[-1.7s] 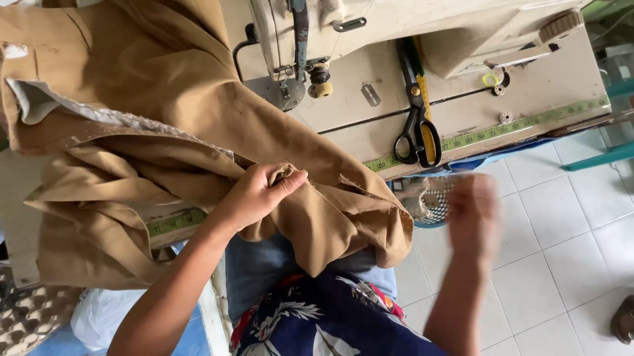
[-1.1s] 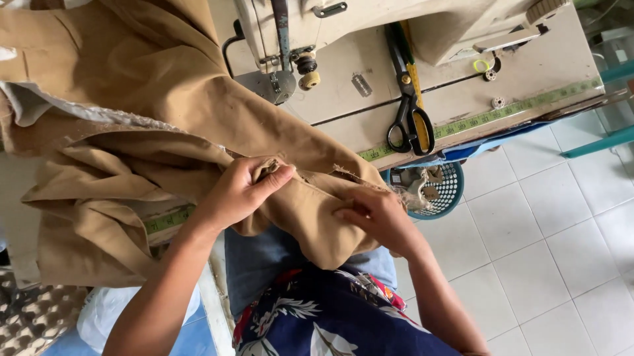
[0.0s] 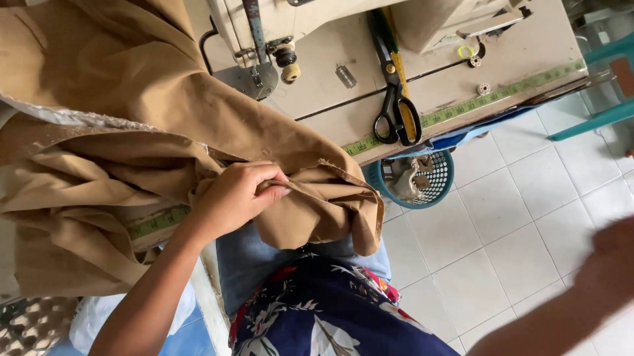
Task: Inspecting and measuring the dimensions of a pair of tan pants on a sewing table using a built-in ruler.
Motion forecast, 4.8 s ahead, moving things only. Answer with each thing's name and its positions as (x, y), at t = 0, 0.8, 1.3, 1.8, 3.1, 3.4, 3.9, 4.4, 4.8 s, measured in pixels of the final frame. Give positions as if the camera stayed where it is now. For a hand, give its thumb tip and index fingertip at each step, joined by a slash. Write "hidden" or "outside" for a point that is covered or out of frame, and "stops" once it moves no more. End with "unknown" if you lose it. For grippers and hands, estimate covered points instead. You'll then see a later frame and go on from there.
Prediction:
tan pants: (173, 119) (171, 113) (167, 118) (159, 123) (133, 138) (150, 119) (107, 131) (114, 135) (124, 133)
left hand: (287, 191)/(284, 192) (330, 201)/(325, 196) (294, 189)/(303, 183) (277, 200)/(286, 196) outside outside (2, 175)/outside outside outside

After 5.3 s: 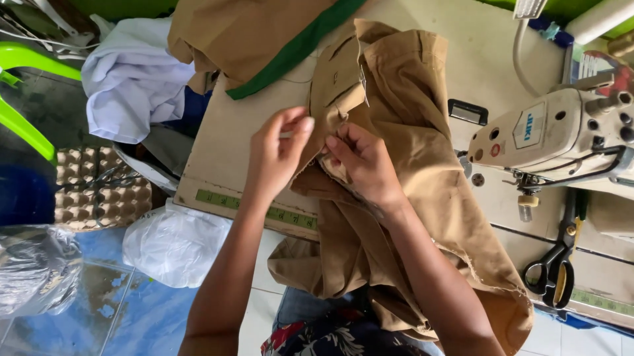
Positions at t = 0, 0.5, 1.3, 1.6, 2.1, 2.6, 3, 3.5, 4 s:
left hand: (312, 126)/(309, 119) (319, 109)/(316, 112) (305, 144)/(313, 144) (303, 138)/(308, 144) (306, 138)/(312, 143) (330, 156)/(325, 144) (312, 147)/(314, 146) (315, 163)/(323, 128) (298, 142)/(296, 128)
right hand: (329, 139)/(330, 151) (368, 162)/(357, 166) (306, 152)/(315, 144) (333, 147)/(331, 147) (319, 152)/(324, 151) (325, 172)/(325, 173) (319, 191)/(320, 189) (352, 147)/(339, 130) (337, 119)/(329, 108)

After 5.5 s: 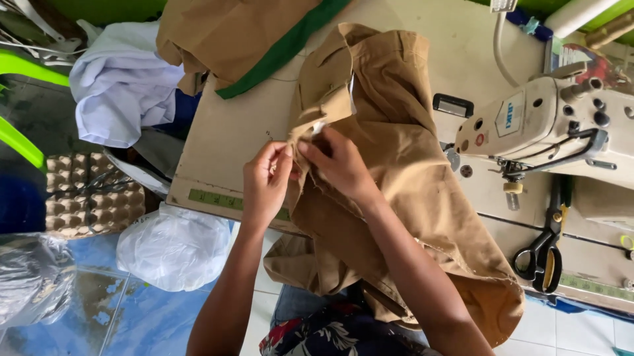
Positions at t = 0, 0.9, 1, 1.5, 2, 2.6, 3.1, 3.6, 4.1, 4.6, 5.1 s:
tan pants: (388, 176) (392, 175) (392, 177) (393, 175) (395, 176) (399, 177) (386, 173) (391, 186) (390, 195) (399, 199) (397, 193)
left hand: (285, 149)/(293, 152) (299, 152)/(296, 118) (299, 145)/(299, 111) (282, 132)/(279, 121) (284, 131)/(295, 133) (319, 140)/(329, 148) (296, 131)/(306, 137) (306, 127)/(311, 135) (306, 123)/(321, 130) (300, 123)/(310, 128) (328, 128)/(339, 132)
right hand: (298, 150)/(310, 150) (309, 153)/(327, 159) (312, 150)/(329, 159) (302, 156)/(316, 155) (328, 137)/(336, 132) (335, 140)/(333, 139) (463, 187)/(463, 199) (535, 270)/(529, 271) outside (369, 153)/(370, 139) (461, 161)/(449, 184)

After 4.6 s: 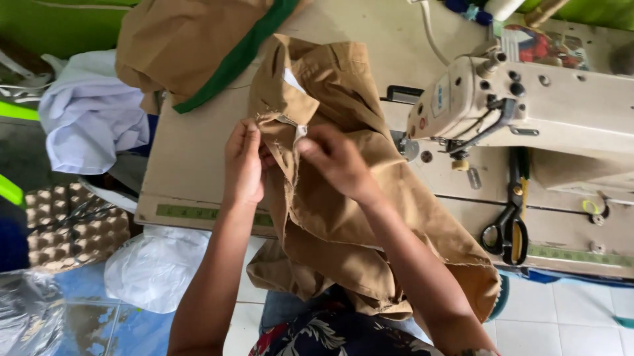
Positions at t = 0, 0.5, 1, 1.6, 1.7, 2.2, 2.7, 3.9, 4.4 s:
left hand: (251, 126)/(261, 130) (278, 127)/(290, 130) (278, 119)/(286, 124) (278, 162)/(280, 158) (285, 163)/(285, 157) (291, 158)/(296, 156) (292, 137)/(296, 135) (312, 168)/(311, 169) (311, 173)/(317, 176)
right hand: (310, 145)/(312, 132) (390, 141)/(383, 163) (367, 192)/(364, 183) (298, 162)/(311, 169) (299, 161)/(311, 168) (315, 169)/(327, 165) (325, 204)/(333, 205) (329, 185)/(334, 188) (333, 182)/(335, 188)

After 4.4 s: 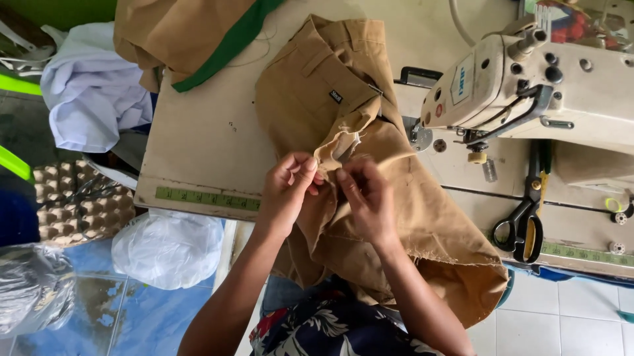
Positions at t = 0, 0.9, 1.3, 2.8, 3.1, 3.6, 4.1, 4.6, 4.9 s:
tan pants: (362, 170) (364, 169) (364, 175) (367, 180) (370, 179) (376, 186) (372, 188) (372, 197) (372, 208)
left hand: (314, 162)/(320, 166) (326, 184)/(330, 187) (357, 212)/(364, 198) (317, 208)/(320, 204) (316, 213)/(317, 205) (290, 168)/(291, 163) (260, 153)/(261, 149) (319, 229)/(298, 223) (321, 254)/(316, 228)
right hand: (337, 173)/(339, 179) (363, 189)/(357, 182) (378, 208)/(373, 209) (343, 195)/(338, 202) (329, 210)/(332, 209) unknown

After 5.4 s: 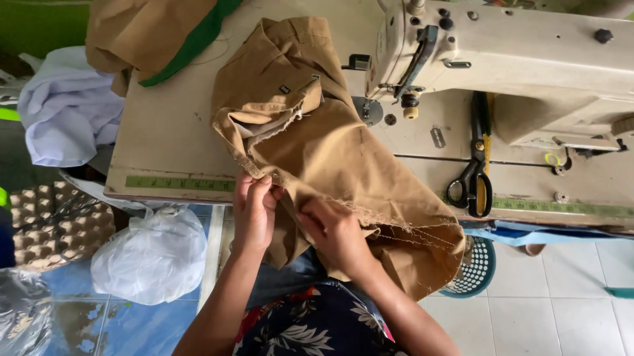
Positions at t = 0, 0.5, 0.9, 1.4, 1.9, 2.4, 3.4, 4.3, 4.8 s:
tan pants: (319, 156) (319, 157) (320, 158) (314, 168) (306, 176) (302, 170) (295, 185) (289, 182) (296, 183)
left hand: (268, 176)/(268, 171) (259, 194)/(257, 187) (260, 192)/(261, 187) (239, 243)/(233, 219) (249, 204)/(250, 189) (224, 207)/(225, 204) (237, 247)/(244, 227) (235, 260)/(247, 238) (238, 242)/(255, 246)
right hand: (295, 217)/(301, 211) (297, 245)/(301, 238) (277, 247)/(286, 240) (302, 253)/(304, 246) (260, 224)/(268, 212) (282, 210)/(289, 211) (239, 246)/(245, 240) (237, 231)/(239, 225) (243, 257)/(244, 255)

